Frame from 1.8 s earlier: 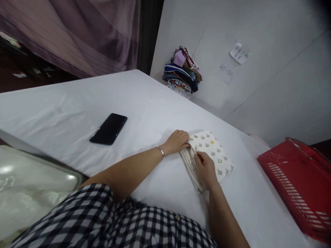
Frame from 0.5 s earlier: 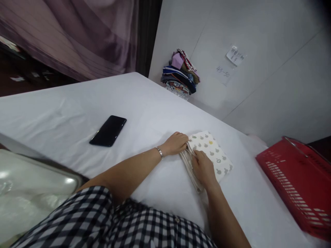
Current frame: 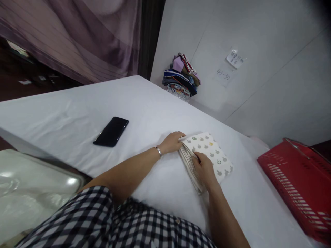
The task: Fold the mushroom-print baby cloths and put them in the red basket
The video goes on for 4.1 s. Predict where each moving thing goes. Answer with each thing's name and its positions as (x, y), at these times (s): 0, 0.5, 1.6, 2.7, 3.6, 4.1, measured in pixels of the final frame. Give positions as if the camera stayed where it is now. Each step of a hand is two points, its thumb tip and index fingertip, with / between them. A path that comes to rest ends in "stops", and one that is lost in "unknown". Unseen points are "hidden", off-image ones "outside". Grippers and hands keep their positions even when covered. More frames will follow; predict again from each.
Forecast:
folded mushroom-print baby cloth: (207, 156) (209, 159) (209, 158) (202, 162) (201, 162) (199, 161)
left hand: (180, 143)/(186, 138) (181, 145)/(181, 147) (182, 146)/(183, 143) stops
right hand: (195, 158)/(192, 154) (194, 157)/(191, 154) (194, 158)/(191, 155) (206, 133)/(206, 135) (208, 134)/(207, 135) (208, 134)/(207, 134)

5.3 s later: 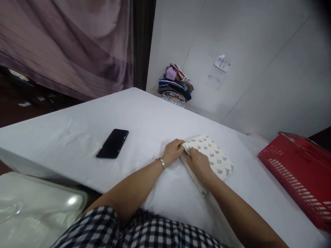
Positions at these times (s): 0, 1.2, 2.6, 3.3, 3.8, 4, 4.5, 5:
left hand: (181, 147)/(186, 144) (179, 147)/(184, 144) (187, 163)/(190, 163) (192, 162)/(194, 160) (191, 152)/(188, 156) (198, 149)/(196, 145) (192, 151)/(192, 143) (192, 151)/(192, 143)
right hand: (190, 155)/(190, 153) (205, 174)/(197, 160) (205, 171)/(199, 161) (195, 178)/(194, 166) (198, 192)/(194, 176) (199, 192)/(193, 178) (200, 176)/(199, 161) (197, 167)/(198, 157)

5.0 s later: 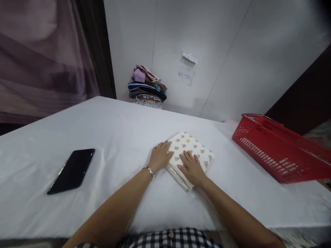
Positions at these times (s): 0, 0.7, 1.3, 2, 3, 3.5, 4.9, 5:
folded mushroom-print baby cloth: (188, 156) (186, 160) (171, 154) (169, 150) (170, 154) (170, 154) (166, 149) (166, 151)
left hand: (172, 152)/(172, 144) (166, 150)/(159, 145) (157, 134)/(150, 126) (157, 156)/(158, 150) (142, 168)/(142, 169) (144, 165)/(144, 169) (146, 165)/(152, 162) (144, 165)/(151, 161)
right hand: (179, 167)/(179, 156) (197, 146)/(199, 144) (189, 157)/(190, 154) (172, 167)/(171, 156) (151, 161)/(149, 163) (148, 170)/(145, 163) (160, 162)/(155, 163) (165, 156)/(165, 150)

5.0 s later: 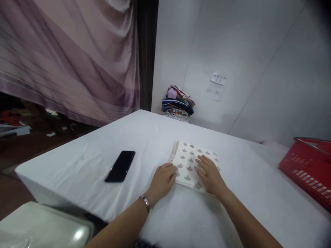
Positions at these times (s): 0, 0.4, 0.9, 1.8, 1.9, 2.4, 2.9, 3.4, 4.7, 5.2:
left hand: (174, 175)/(180, 172) (194, 163)/(193, 156) (192, 162)/(185, 152) (190, 160)/(181, 150) (189, 159)/(181, 150) (189, 161)/(181, 151) (188, 161)/(181, 151) (180, 156)/(175, 150) (184, 150)/(185, 156) (186, 150)/(186, 152)
right hand: (195, 170)/(194, 164) (193, 176)/(194, 165) (201, 156)/(206, 150) (201, 150)/(206, 146) (195, 150)/(199, 144) (188, 151)/(192, 143) (186, 159)/(187, 152) (213, 163)/(216, 158) (214, 162)/(212, 159) (217, 162)/(212, 160)

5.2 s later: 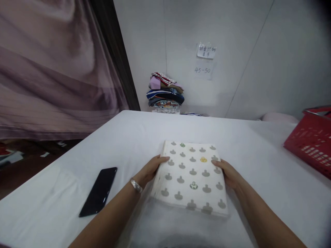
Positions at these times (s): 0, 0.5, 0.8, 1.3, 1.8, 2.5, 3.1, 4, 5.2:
folded mushroom-print baby cloth: (190, 176) (194, 123) (186, 171) (183, 174) (185, 172) (184, 173) (185, 171) (180, 177) (181, 178)
left hand: (171, 159)/(174, 158) (164, 131)/(161, 121) (161, 178)/(167, 175) (153, 188)/(155, 177) (161, 196)/(169, 186) (178, 189)/(173, 171) (159, 165)/(157, 162) (163, 168)/(160, 166) (162, 171)/(163, 160)
right hand: (212, 163)/(207, 159) (220, 135)/(222, 124) (215, 190)/(211, 181) (216, 206)/(210, 187) (219, 199)/(209, 182) (195, 186)/(197, 167) (195, 163)/(198, 152) (158, 156)/(164, 158) (161, 142)/(162, 142)

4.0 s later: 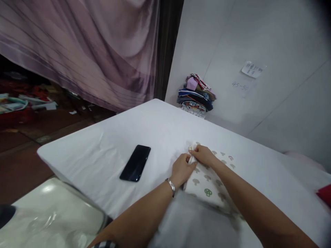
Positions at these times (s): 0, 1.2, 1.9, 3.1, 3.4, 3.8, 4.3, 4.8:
folded mushroom-print baby cloth: (211, 178) (211, 179) (210, 178) (209, 176) (211, 177) (214, 174) (216, 174) (220, 175)
left hand: (195, 163)/(191, 160) (195, 165)/(195, 156) (192, 164)/(196, 158) (191, 162)/(191, 166) (191, 161)/(191, 165) (189, 160)/(190, 164) (191, 159)/(189, 165) (211, 162)/(207, 151)
right hand: (190, 151)/(195, 154) (196, 139)/(194, 139) (191, 136)/(192, 143) (185, 141)/(184, 139) (193, 147)/(193, 141) (190, 160)/(190, 151) (203, 177)/(204, 162) (201, 178)/(204, 162)

